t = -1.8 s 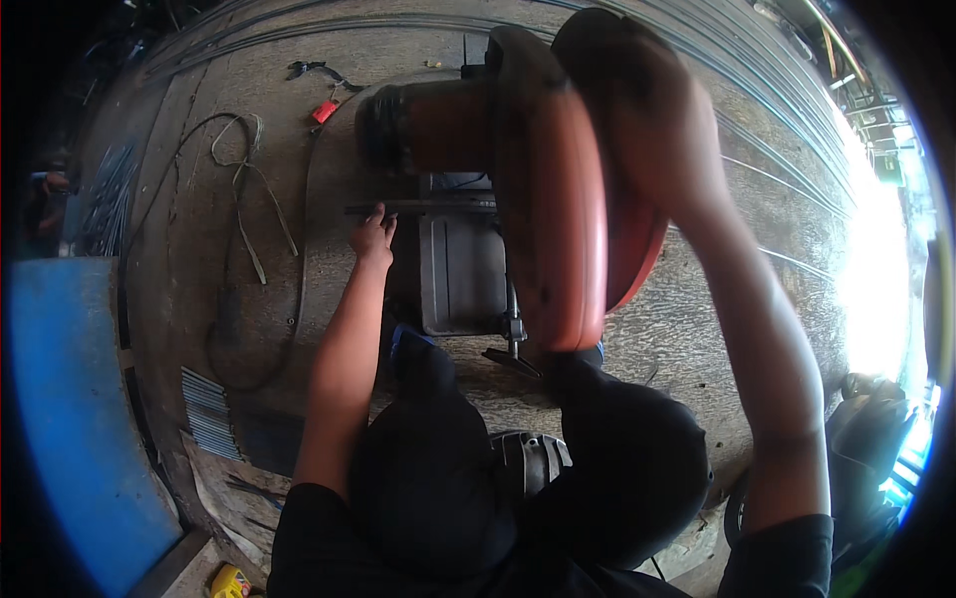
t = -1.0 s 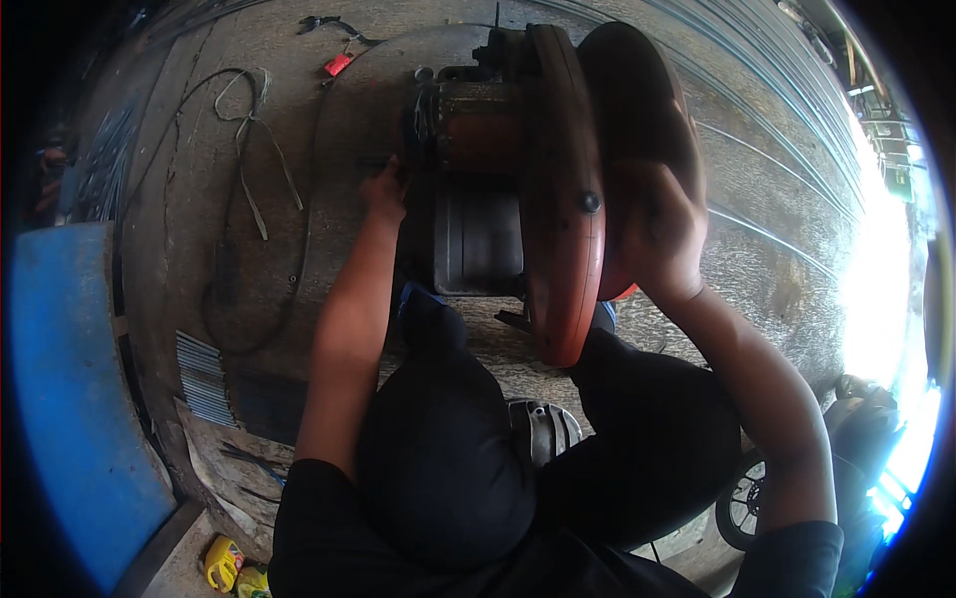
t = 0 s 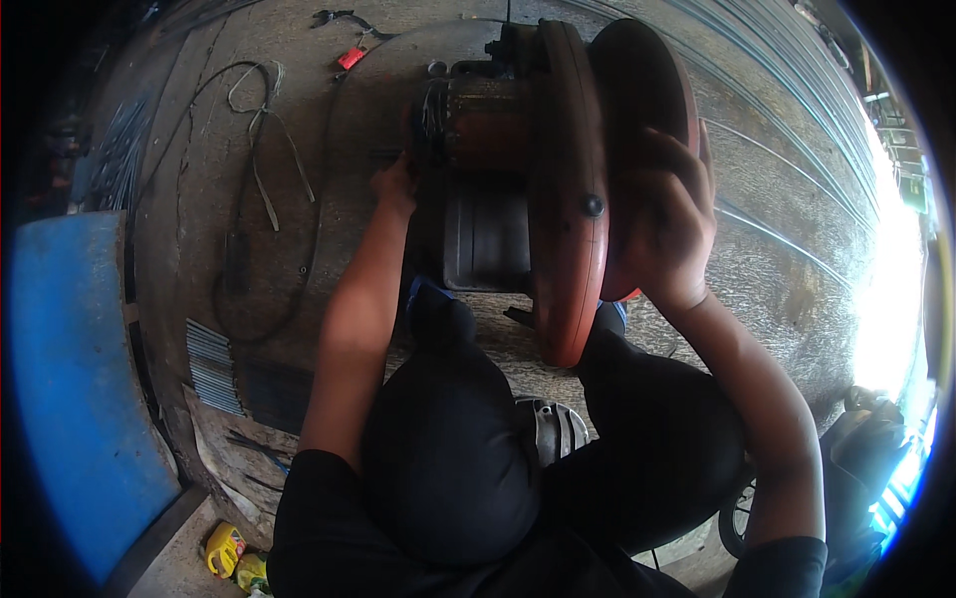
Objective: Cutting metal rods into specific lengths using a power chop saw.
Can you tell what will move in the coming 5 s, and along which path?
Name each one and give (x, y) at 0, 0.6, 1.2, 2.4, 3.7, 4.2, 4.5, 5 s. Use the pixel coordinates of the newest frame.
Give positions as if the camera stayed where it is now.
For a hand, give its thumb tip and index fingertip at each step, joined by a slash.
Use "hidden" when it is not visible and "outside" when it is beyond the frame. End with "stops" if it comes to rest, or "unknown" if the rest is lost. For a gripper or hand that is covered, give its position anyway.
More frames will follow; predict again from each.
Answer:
orange chop saw: (550, 161) (557, 157) (554, 158) (553, 162) (581, 146) (606, 82) (597, 111) (604, 171)
short metal rod: (397, 154) (397, 158) (397, 156) (399, 154) (445, 155) (466, 156) (451, 155) hidden
right hand: (640, 189)/(632, 181) (678, 155)/(704, 107) (677, 162)/(702, 115) (669, 175)/(694, 123) (687, 93)/(680, 57) outside (685, 2)/outside (671, 142)/(703, 72)

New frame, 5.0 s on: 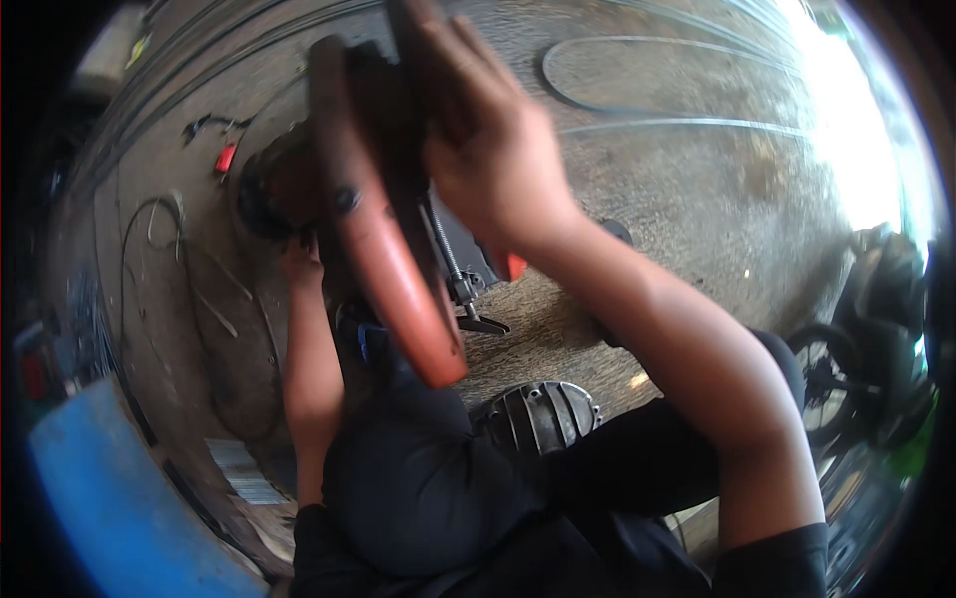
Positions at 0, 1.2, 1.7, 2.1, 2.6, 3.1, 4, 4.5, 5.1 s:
orange chop saw: (385, 194) (510, 154) (384, 155) (363, 183) (373, 182) (372, 199) (388, 221) stops
short metal rod: hidden hidden hidden (298, 228) (321, 252) (290, 276) (281, 305) stops
metal vise screw handle: (481, 324) (481, 324) (481, 324) (481, 324) (481, 324) (481, 324) (471, 307) stops
left hand: (305, 211)/(303, 211) (284, 182)/(273, 179) (298, 217)/(287, 215) (324, 225)/(319, 223) (280, 278)/(289, 272) (261, 304)/(267, 307) (463, 292)/(468, 292) (510, 308)/(503, 315) (535, 321)/(516, 312)
right hand: (451, 114)/(435, 21) (439, 199)/(453, 125) (468, 183)/(460, 128) (480, 173)/(482, 115) (478, 169)/(482, 112) (468, 160)/(473, 105) (449, 156)/(465, 85) unknown

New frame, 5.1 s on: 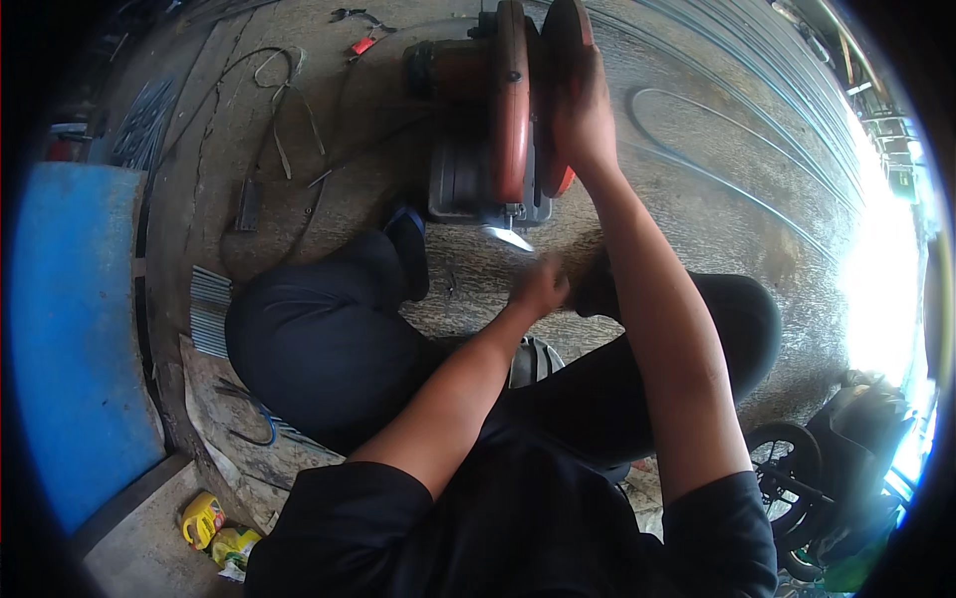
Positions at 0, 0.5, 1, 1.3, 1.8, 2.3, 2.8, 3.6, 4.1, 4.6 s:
left hand: (551, 275)/(538, 262) (502, 240)/(510, 242) (502, 254)/(511, 250) (491, 243)/(502, 241) (501, 244)/(506, 241) (496, 245)/(507, 247) (485, 231)/(498, 238) (482, 237)/(497, 242) (505, 240)/(515, 240) (507, 223)/(515, 221)

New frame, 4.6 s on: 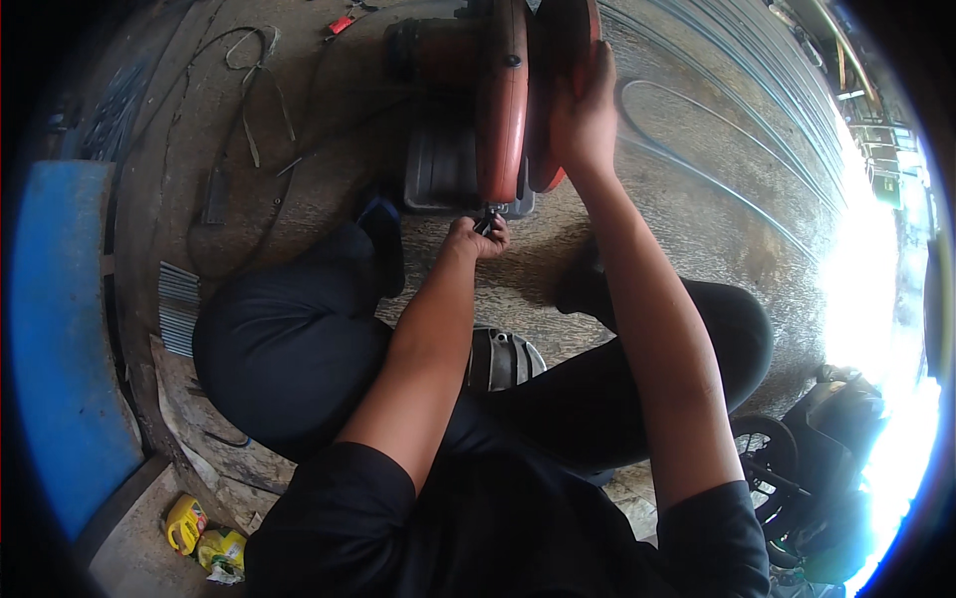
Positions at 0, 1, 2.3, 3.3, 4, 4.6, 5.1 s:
orange chop saw: (499, 85) (509, 58) (503, 41) (511, 45) (509, 62) (498, 81) (494, 86)
metal vise screw handle: (485, 224) (483, 230) (481, 228) (503, 232) (500, 228) (497, 230) (492, 222)
left hand: (485, 214)/(494, 213) (499, 228)/(495, 225) (482, 217)/(503, 224) (486, 224)/(489, 226) (504, 231)/(492, 236) (496, 223)/(484, 238) (502, 212)/(500, 216)
right hand: (563, 80)/(606, 47) outside outside outside (585, 34)/(621, 3) (570, 91)/(613, 52) (567, 91)/(609, 53)

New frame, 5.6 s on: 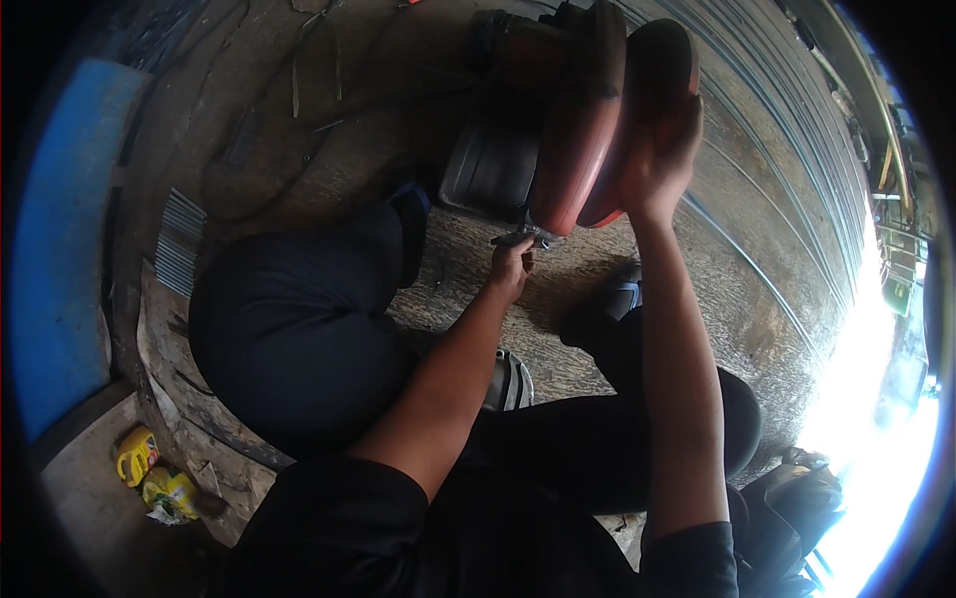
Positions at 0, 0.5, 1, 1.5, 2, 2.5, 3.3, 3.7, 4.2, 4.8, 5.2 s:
orange chop saw: (575, 108) (580, 105) (583, 101) (582, 104) (586, 100) (586, 100) (586, 100) (586, 93) (592, 76) (607, 59) (597, 59)
metal vise screw handle: (518, 239) (521, 241) (519, 244) (509, 250) (522, 241) (508, 248) (508, 239) (509, 237) (539, 259) stops
left hand: (532, 233)/(530, 237) (533, 242)/(536, 241) (518, 197)/(527, 196) (498, 208)/(505, 207) (493, 223)/(497, 232) (479, 225)/(493, 228) (542, 64)/(562, 86) (613, 113)/(571, 106) (616, 97)/(584, 67) (667, 35)/(641, 16) (643, 47)/(623, 34)
right hand: (648, 127)/(699, 101) (652, 118)/(702, 91) (654, 123)/(701, 96) (652, 120)/(701, 94) (606, 230)/(591, 235) (544, 243)/(545, 242) (542, 241)/(529, 244) (539, 240)/(521, 239) (667, 126)/(675, 116) (698, 57)/(718, 58) (681, 52)/(708, 39)

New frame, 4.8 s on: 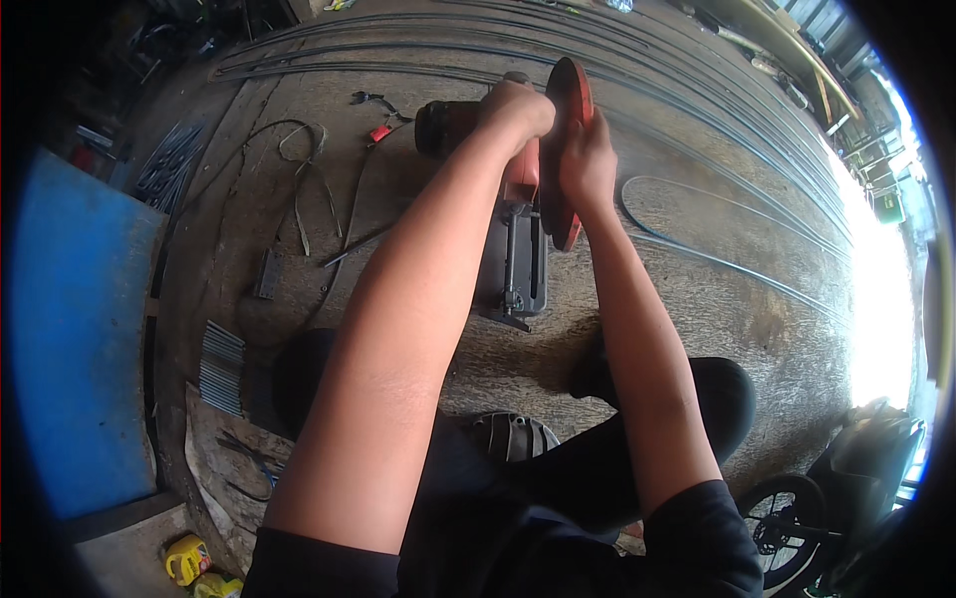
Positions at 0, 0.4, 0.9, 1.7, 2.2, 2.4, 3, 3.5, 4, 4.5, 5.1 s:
orange chop saw: (515, 157) (511, 159) (513, 170) (509, 182) (508, 190) stops
left hand: (545, 119)/(527, 111) (533, 138)/(520, 131) (527, 176)/(508, 163) (525, 207)/(503, 192) (532, 229)/(505, 209) (530, 236)/(506, 212) (533, 250)/(507, 214) stops
right hand: (575, 123)/(595, 112) (568, 123)/(588, 99) (559, 162)/(585, 127) (556, 192)/(584, 156) (554, 202)/(583, 164) (555, 205)/(584, 167) (559, 214)/(585, 178) stops

